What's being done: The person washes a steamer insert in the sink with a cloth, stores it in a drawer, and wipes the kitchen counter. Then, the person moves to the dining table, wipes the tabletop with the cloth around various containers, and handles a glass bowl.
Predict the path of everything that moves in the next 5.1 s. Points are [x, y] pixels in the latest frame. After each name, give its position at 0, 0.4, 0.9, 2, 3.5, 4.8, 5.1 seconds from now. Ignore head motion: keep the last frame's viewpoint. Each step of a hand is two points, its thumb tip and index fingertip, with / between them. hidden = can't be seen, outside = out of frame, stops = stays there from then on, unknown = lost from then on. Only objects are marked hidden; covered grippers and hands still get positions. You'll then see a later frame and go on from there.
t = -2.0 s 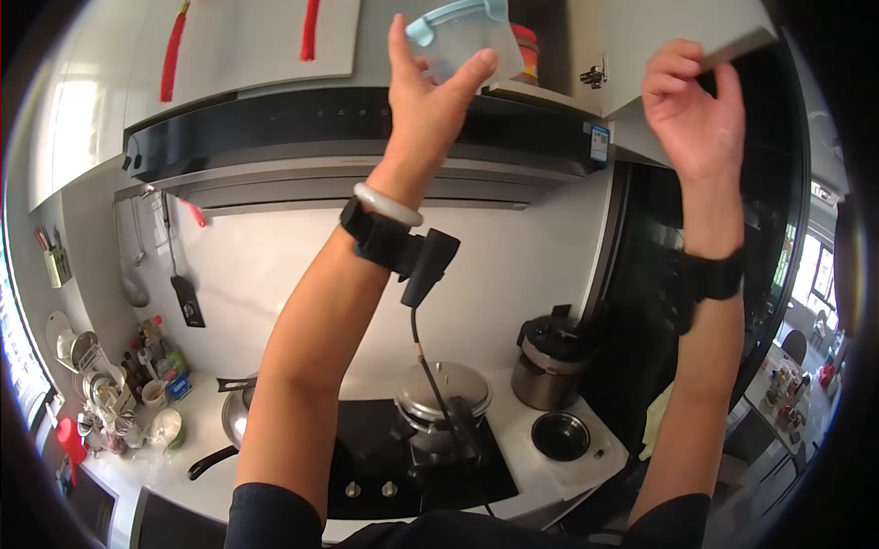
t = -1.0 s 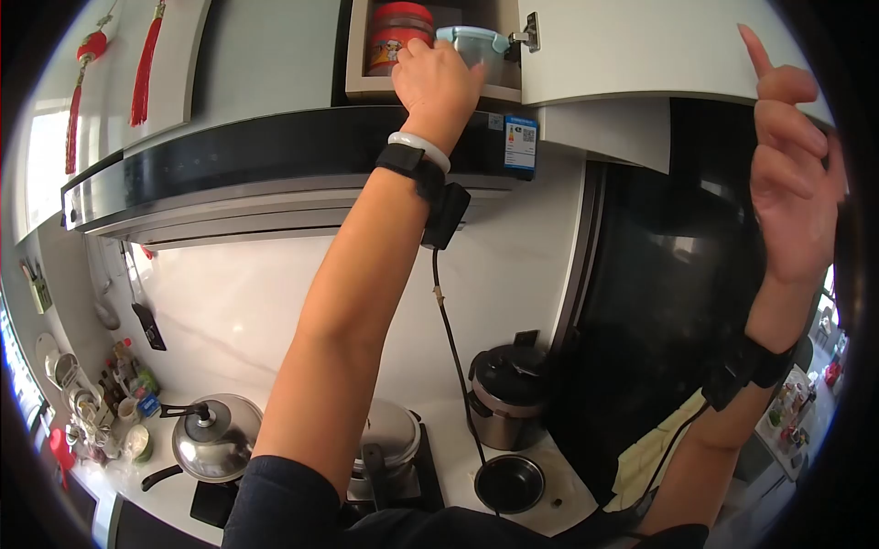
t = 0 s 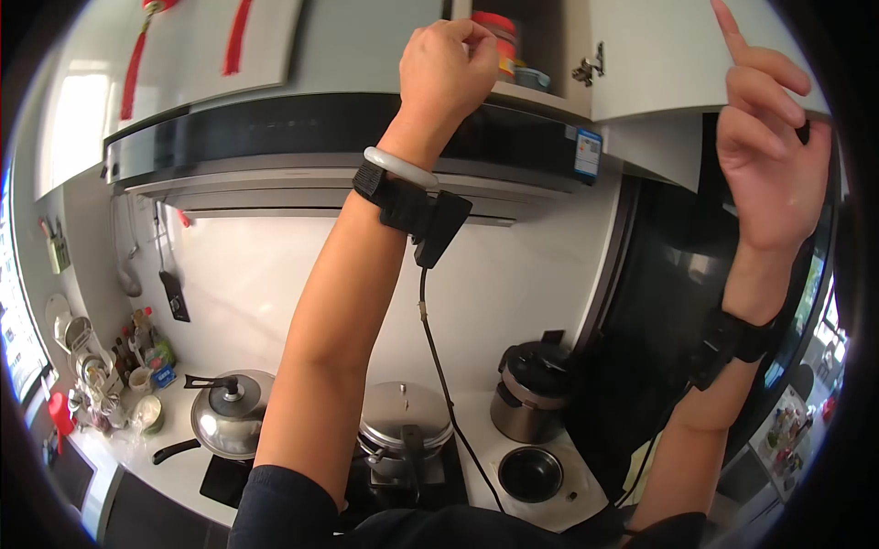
pale grey cabinet door: [673, 52] outside [396, 9] hidden hidden hidden hidden
left hand: [490, 41]/[481, 40] [349, 36]/[347, 33] [236, 140]/[239, 143] [77, 455]/[82, 450] unknown

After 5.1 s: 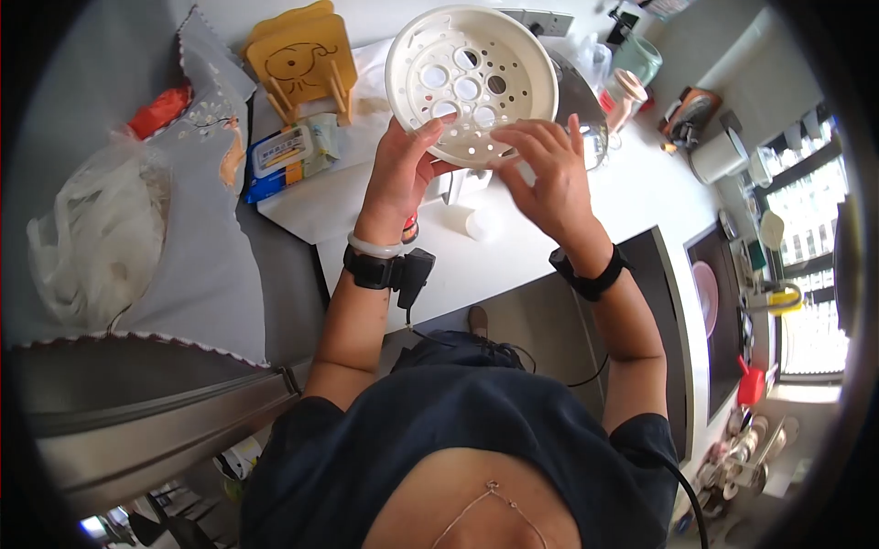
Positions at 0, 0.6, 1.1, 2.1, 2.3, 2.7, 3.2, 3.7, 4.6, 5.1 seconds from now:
white perforated steamer insert: [471, 85] [552, 142] [543, 127] [323, 121] [359, 103] [569, 104] [736, 280] [744, 330] [736, 275] [723, 275]
left hand: [436, 122]/[440, 95] [519, 156]/[518, 136] [515, 146]/[504, 129] [299, 190]/[291, 152] [327, 168]/[317, 130] [531, 133]/[526, 103] [728, 271]/[721, 261] [745, 312]/[734, 313] [739, 264]/[731, 263] [725, 273]/[718, 264]
right hand: [502, 155]/[502, 143] [551, 191]/[559, 184] [595, 159]/[597, 158] [453, 130]/[452, 113] [475, 132]/[471, 116] [640, 170]/[612, 165] [740, 326]/[733, 307] [742, 364]/[734, 353] [732, 313]/[724, 315] [692, 315]/[696, 303]

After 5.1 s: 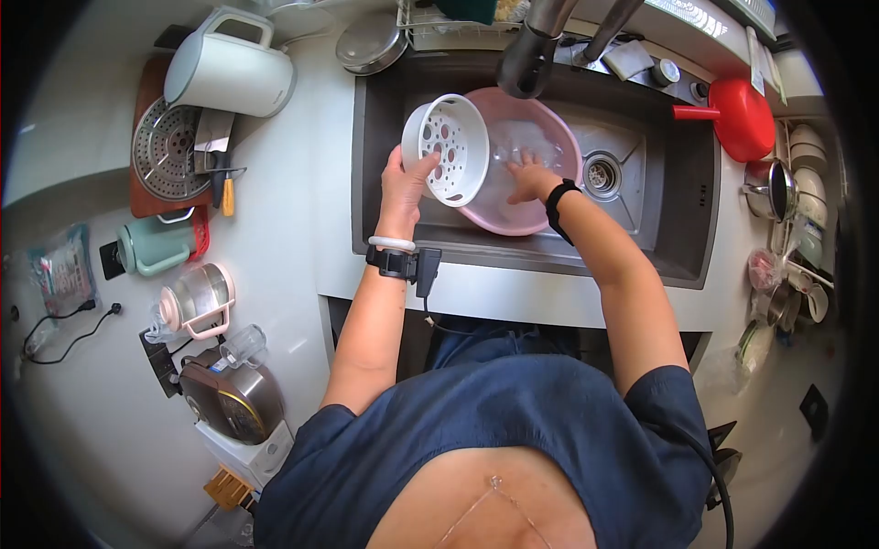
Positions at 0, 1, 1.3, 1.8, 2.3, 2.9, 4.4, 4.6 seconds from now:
white perforated steamer insert: [446, 150] [511, 181] [520, 178] [520, 175] [518, 165] [529, 163] [518, 182] [519, 182]
blue and white dishcloth: [519, 147] [515, 153] [501, 153] [509, 146] [528, 166] [498, 149] [512, 162] [485, 173]
left hand: [438, 155]/[423, 142] [487, 162]/[485, 161] [481, 151]/[493, 166] [484, 146]/[495, 155] [491, 136]/[487, 124] [489, 133]/[494, 133] [487, 151]/[487, 152] [477, 145]/[488, 153]
right hand: [513, 200]/[508, 158] [506, 173]/[508, 156] [495, 195]/[486, 190] [495, 181]/[489, 170] [529, 178]/[531, 174] [502, 151]/[500, 135] [525, 164]/[522, 153] [502, 172]/[485, 157]

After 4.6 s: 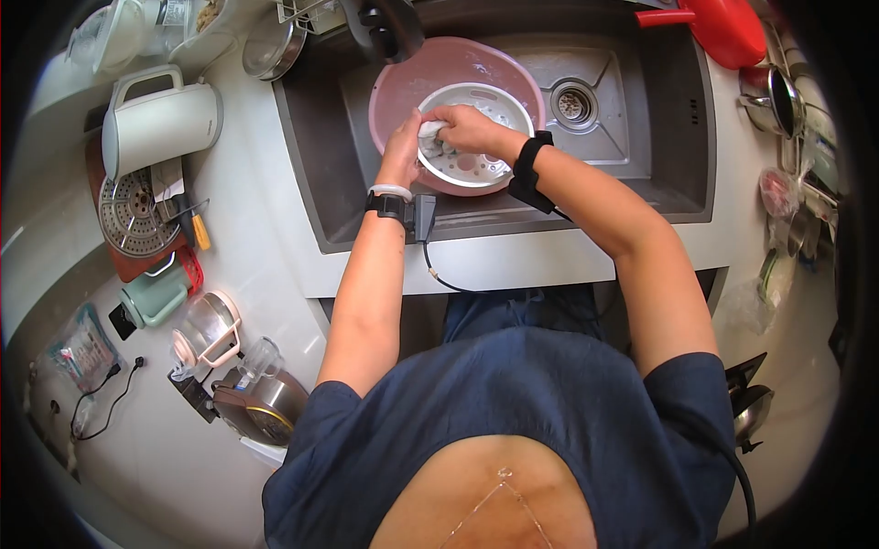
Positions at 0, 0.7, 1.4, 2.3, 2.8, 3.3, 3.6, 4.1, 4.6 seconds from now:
white perforated steamer insert: [474, 136] [460, 124] [476, 138] [459, 144] [452, 126] [436, 126] [441, 135] [447, 145] [419, 110]
blue and white dishcloth: [431, 137] [477, 121] [435, 125] [419, 123] [418, 147] [461, 137] [479, 98] [434, 93] [452, 117]
left hand: [416, 109]/[433, 113] [410, 102]/[412, 93] [411, 116]/[431, 118] [400, 119]/[418, 118] [402, 113]/[413, 106] [397, 112]/[401, 105] [404, 123]/[408, 117] [416, 133]/[416, 102] [383, 116]/[372, 81]
right hand: [448, 132]/[426, 121] [486, 145]/[488, 136] [447, 139]/[427, 111] [429, 121]/[411, 113] [447, 154]/[415, 169] [495, 160]/[484, 153] [496, 113]/[491, 97] [439, 106]/[431, 80] [456, 109]/[468, 116]

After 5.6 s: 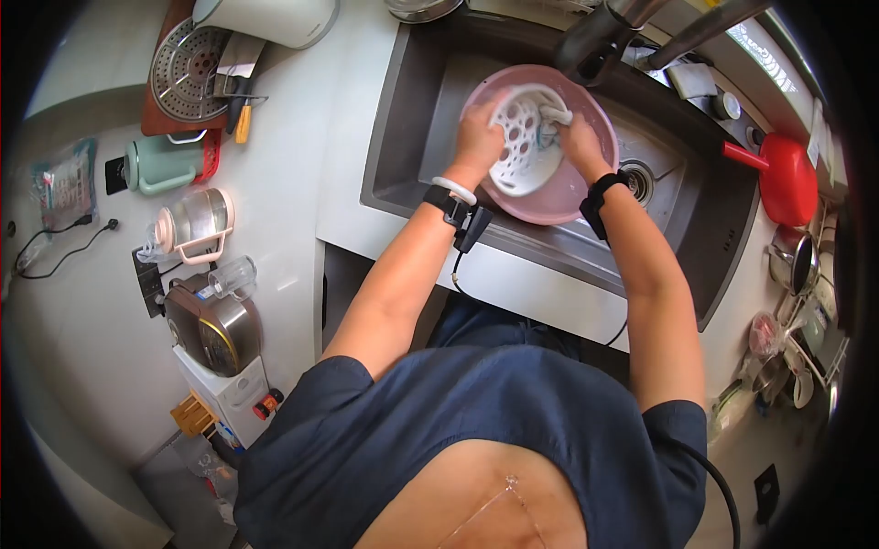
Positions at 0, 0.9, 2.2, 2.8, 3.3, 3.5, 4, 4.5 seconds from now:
white perforated steamer insert: [526, 139] [536, 164] [534, 124] [540, 149] [516, 141] [515, 144] [544, 155] [542, 146]
blue and white dishcloth: [552, 124] [547, 116] [556, 145] [572, 147] [553, 151] [562, 136] [559, 121] [590, 158]
left hand: [498, 124]/[514, 92] [507, 146]/[521, 116] [511, 126]/[489, 87] [536, 191]/[536, 179] [494, 132]/[504, 135] [495, 125]/[509, 127] [526, 112]/[535, 143] [499, 103]/[506, 110]
right hand: [561, 122]/[566, 116] [548, 126]/[561, 105] [562, 141]/[566, 148] [581, 151]/[581, 164] [567, 164]/[575, 153] [561, 142]/[563, 132] [540, 144]/[539, 126] [595, 131]/[582, 135]

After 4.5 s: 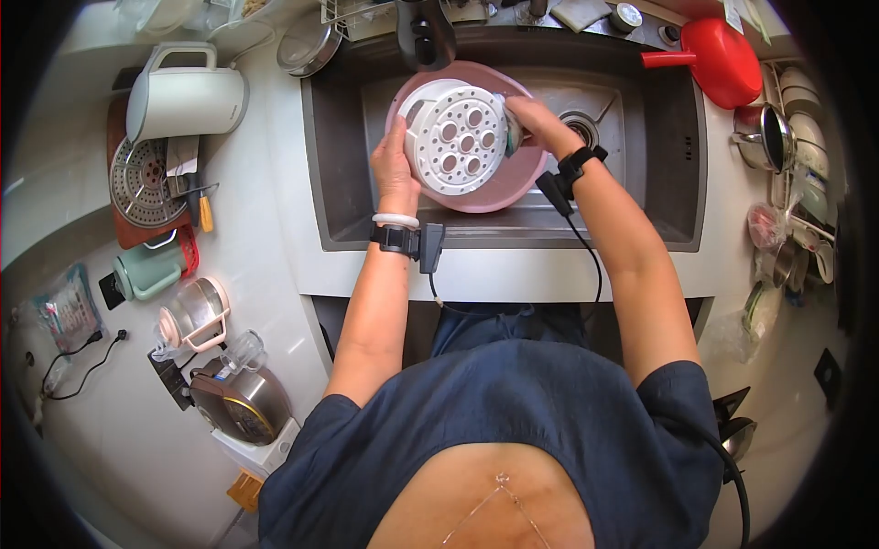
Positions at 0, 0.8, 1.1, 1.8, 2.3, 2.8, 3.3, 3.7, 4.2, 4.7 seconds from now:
white perforated steamer insert: [455, 137] [441, 140] [442, 121] [433, 147] [409, 151] [442, 149] [431, 148] [424, 174] [408, 197] [367, 204]
blue and white dishcloth: [512, 129] [491, 133] [445, 113] [470, 131] [506, 124] hidden hidden hidden hidden hidden
left hand: [398, 116]/[410, 120] [397, 133]/[414, 120] [420, 118]/[436, 106] [384, 147]/[397, 134] [357, 167]/[373, 147] [397, 167]/[411, 155] [373, 169]/[383, 159] [373, 201]/[391, 195] [370, 232]/[379, 214] [311, 246]/[329, 224]
right hand: [505, 101]/[497, 110] [493, 115]/[492, 118] [442, 133]/[439, 120] [493, 139]/[491, 131] [486, 139]/[493, 147] [483, 142]/[482, 145] [483, 141]/[479, 133] [472, 144]/[470, 144] [454, 174]/[454, 165] [416, 176]/[418, 164]

